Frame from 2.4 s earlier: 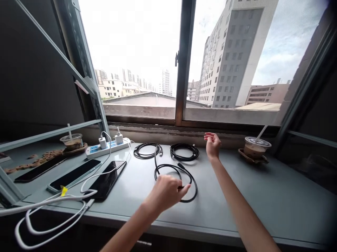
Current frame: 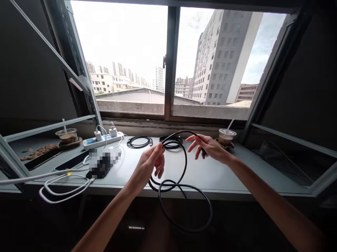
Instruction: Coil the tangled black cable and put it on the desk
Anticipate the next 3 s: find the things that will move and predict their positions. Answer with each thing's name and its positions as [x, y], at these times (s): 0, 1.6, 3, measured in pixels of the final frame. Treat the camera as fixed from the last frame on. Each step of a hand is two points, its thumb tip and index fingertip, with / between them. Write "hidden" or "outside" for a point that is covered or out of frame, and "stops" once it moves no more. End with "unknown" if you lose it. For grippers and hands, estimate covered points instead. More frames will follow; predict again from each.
black HDMI cable: [178, 178] [163, 176] [172, 205]
left hand: [165, 145]/[161, 159] [156, 130]/[162, 123] [162, 169]/[161, 176]

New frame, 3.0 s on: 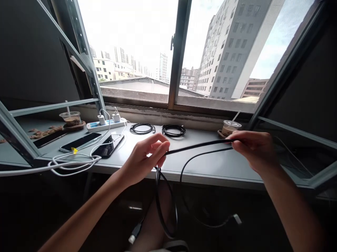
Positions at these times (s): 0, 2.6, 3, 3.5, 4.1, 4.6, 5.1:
black HDMI cable: [176, 178] [166, 121] [174, 98] [172, 99] [181, 106] [173, 105] [169, 105]
right hand: [228, 144]/[226, 143] [186, 97]/[185, 102] [196, 83]/[191, 83] [200, 81]/[200, 85] [251, 83]/[248, 97] [224, 77]/[229, 82] [182, 93]/[188, 94]

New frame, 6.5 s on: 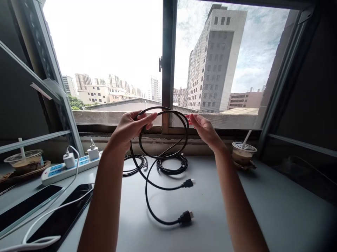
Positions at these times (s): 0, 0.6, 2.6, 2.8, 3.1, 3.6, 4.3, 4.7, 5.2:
black HDMI cable: [163, 147] [155, 143] [171, 137] [171, 133] [173, 141] [173, 153] [196, 148] [210, 124] [203, 122]
left hand: [159, 117]/[144, 126] [136, 106]/[119, 119] [123, 113]/[113, 128] unknown
right hand: [189, 116]/[184, 119] [191, 130]/[186, 140] [245, 114]/[247, 115] [240, 111]/[241, 113] [216, 108]/[217, 110] [176, 123]/[177, 116] [204, 110]/[203, 110] [231, 92]/[229, 90] [225, 95]/[223, 101]

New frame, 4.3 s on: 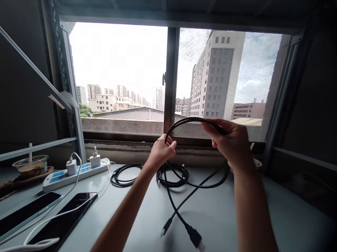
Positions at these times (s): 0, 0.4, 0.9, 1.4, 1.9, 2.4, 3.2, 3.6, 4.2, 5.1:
black HDMI cable: [195, 160] [208, 136] [203, 134] [190, 145] [178, 144] [176, 154] [179, 139] [183, 137] [172, 144] [173, 134]
left hand: [177, 143]/[172, 143] [200, 157]/[197, 165] [193, 154]/[195, 157] [168, 146]/[168, 137] [163, 137]/[170, 135] [172, 136]/[172, 135] [148, 119]/[155, 122] [117, 118]/[130, 127] [124, 111]/[118, 128] [99, 105]/[105, 131]
right hand: [202, 123]/[201, 123] [225, 109]/[224, 107] [221, 111]/[220, 115] [208, 135]/[211, 130] [187, 136]/[188, 129] [193, 131]/[196, 135] [211, 121]/[206, 124] [238, 124]/[230, 128] [221, 128]/[218, 132] [223, 115]/[210, 113]

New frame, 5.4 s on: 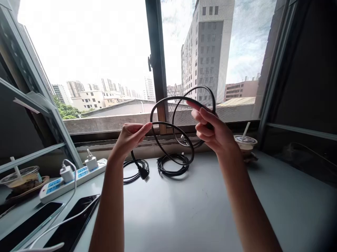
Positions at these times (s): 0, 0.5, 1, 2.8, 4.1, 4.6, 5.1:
black HDMI cable: [178, 127] [176, 142] [182, 132] [177, 112] [177, 126] [180, 133] [183, 130]
left hand: [152, 125]/[135, 141] [161, 121]/[144, 139] unknown
right hand: [198, 110]/[184, 103] [179, 125]/[176, 118] [188, 116]/[184, 114] [184, 110]/[183, 102] [191, 111]/[193, 100] [195, 112]/[192, 106] [201, 110]/[199, 105]

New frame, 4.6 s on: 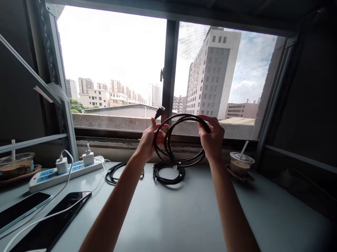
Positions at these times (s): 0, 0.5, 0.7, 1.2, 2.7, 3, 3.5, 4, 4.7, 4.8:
black HDMI cable: [182, 140] [185, 138] [186, 135] [182, 141] [178, 157] [177, 159] [177, 158] [179, 151] [177, 143] [176, 145]
left hand: [155, 117]/[167, 127] [164, 122]/[174, 134] [161, 122]/[173, 133] [171, 128]/[179, 139] [175, 129]/[167, 151] [172, 126]/[164, 145] [171, 124]/[170, 145] [170, 137]/[168, 142] [162, 123]/[166, 138] [166, 125]/[165, 140]
right hand: [199, 122]/[196, 117] [204, 122]/[202, 117] [208, 121]/[207, 118] [195, 126]/[188, 123] [183, 135]/[175, 134] [180, 131]/[173, 129] [171, 136]/[172, 133] [181, 130]/[183, 128] [185, 127]/[182, 121] [183, 128]/[181, 121]

